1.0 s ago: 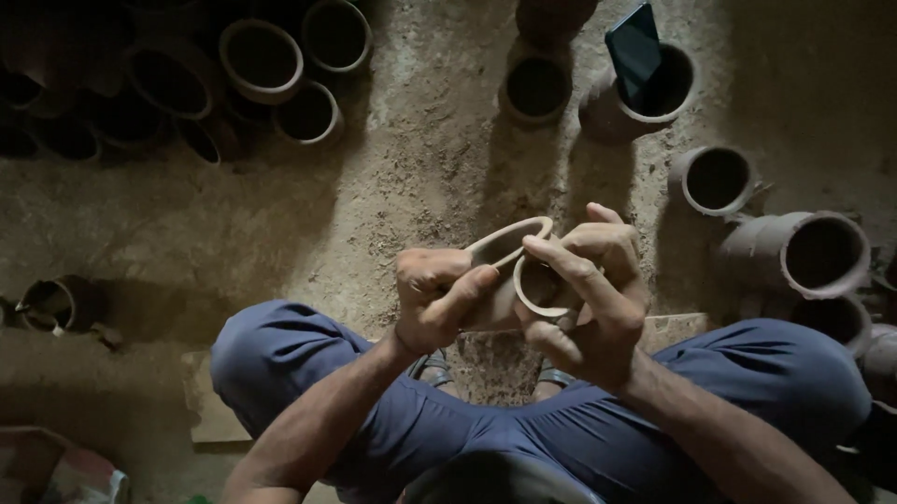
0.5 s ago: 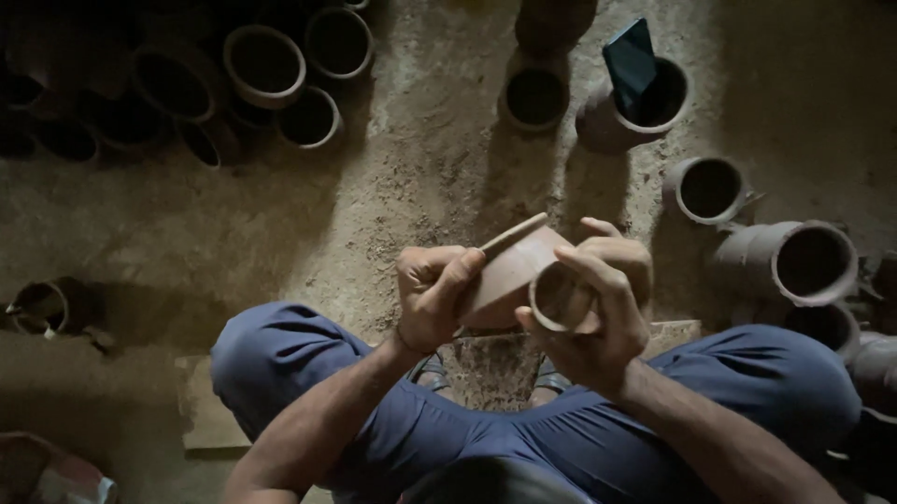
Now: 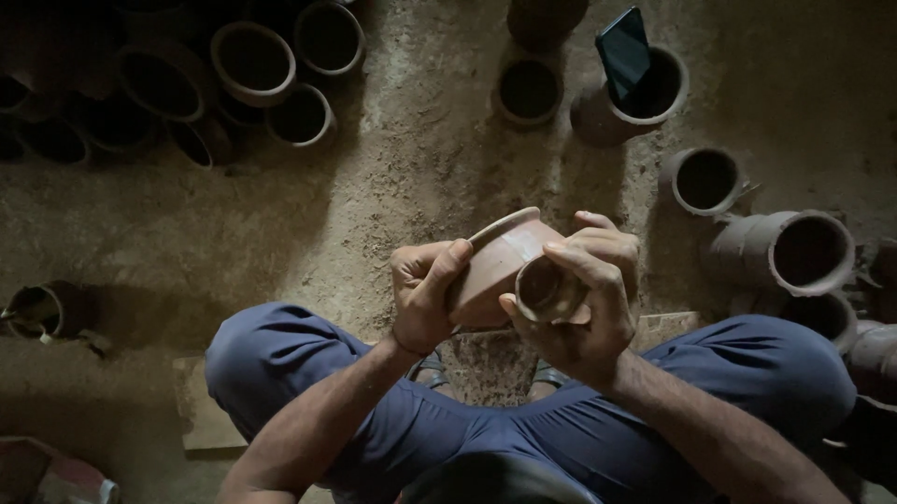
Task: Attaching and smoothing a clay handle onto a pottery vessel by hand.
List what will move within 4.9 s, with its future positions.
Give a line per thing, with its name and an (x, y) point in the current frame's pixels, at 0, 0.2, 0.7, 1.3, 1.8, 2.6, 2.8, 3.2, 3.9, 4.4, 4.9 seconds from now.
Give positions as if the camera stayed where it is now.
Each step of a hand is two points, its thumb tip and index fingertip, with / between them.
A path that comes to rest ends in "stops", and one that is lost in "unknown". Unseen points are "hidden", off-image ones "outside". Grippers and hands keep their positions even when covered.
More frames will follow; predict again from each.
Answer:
reddish clay pot: (502, 269) (502, 268) (491, 253) (498, 265) (492, 249) (489, 255) (473, 230) (488, 263) (489, 270) (492, 278) (525, 293)
wide ring scraper: (549, 288) (548, 288) (537, 298) (541, 278) (589, 273) (474, 312) (474, 312) hidden hidden hidden hidden
small ring scraper: hidden hidden hidden hidden hidden (595, 213) (577, 244) (534, 308) (536, 320) (550, 304) (563, 262)
left hand: (457, 245)/(473, 280) (455, 244)/(473, 280) (440, 226)/(480, 241) (450, 235)/(486, 260) (417, 211)/(471, 206) (436, 217)/(477, 202) (409, 202)/(456, 194) (428, 230)/(486, 221) (449, 268)/(488, 231) (489, 319)/(495, 306) (505, 321)/(522, 307)
right hand: (501, 301)/(553, 250) (502, 298)/(552, 250) (493, 307)/(534, 261) (500, 286)/(542, 239) (549, 285)/(575, 241) (552, 211)/(588, 183) (551, 263)/(572, 229) (518, 316)/(532, 277) (515, 329)/(535, 289) (544, 310)/(547, 280) (580, 256)/(558, 240)

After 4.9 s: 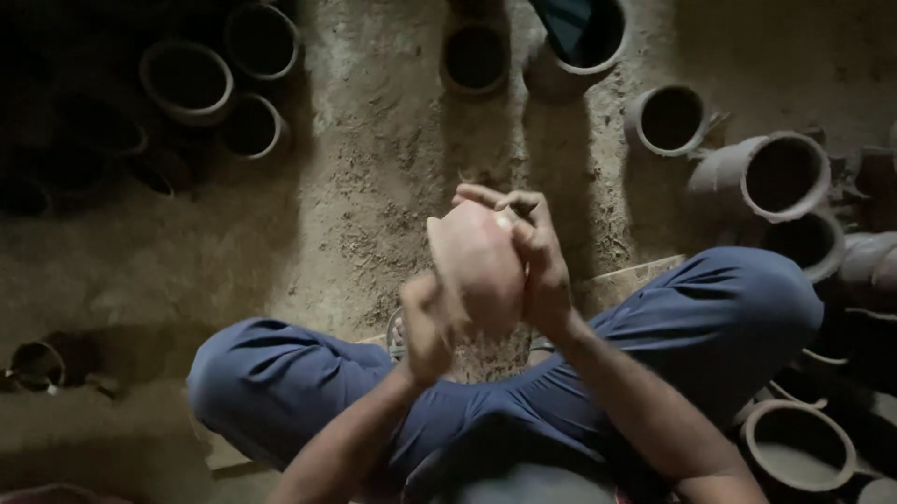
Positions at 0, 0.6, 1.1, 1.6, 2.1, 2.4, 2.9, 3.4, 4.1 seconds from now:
reddish clay pot: (478, 266) (436, 245) (444, 259) (470, 274) (441, 252) (441, 254) (454, 263) (446, 263) (439, 257)
small ring scraper: (510, 227) (481, 290) (490, 290) (482, 301) (474, 311) (469, 302) (498, 269) (482, 213) (471, 289)
left hand: (460, 299)/(482, 280) (370, 220)/(431, 203) (409, 268)/(453, 252) (482, 322)/(471, 325) (382, 236)/(428, 215) (391, 238)/(443, 219) (436, 275)/(470, 300) (387, 232)/(433, 223) (444, 286)/(400, 245)
right hand: (524, 217)/(502, 205) (465, 309)/(477, 263) (476, 299)/(486, 261) (514, 220)/(482, 225) (457, 326)/(476, 281) (449, 318)/(472, 276) (490, 270)/(495, 242) (488, 205)/(478, 195) (453, 298)/(474, 262)

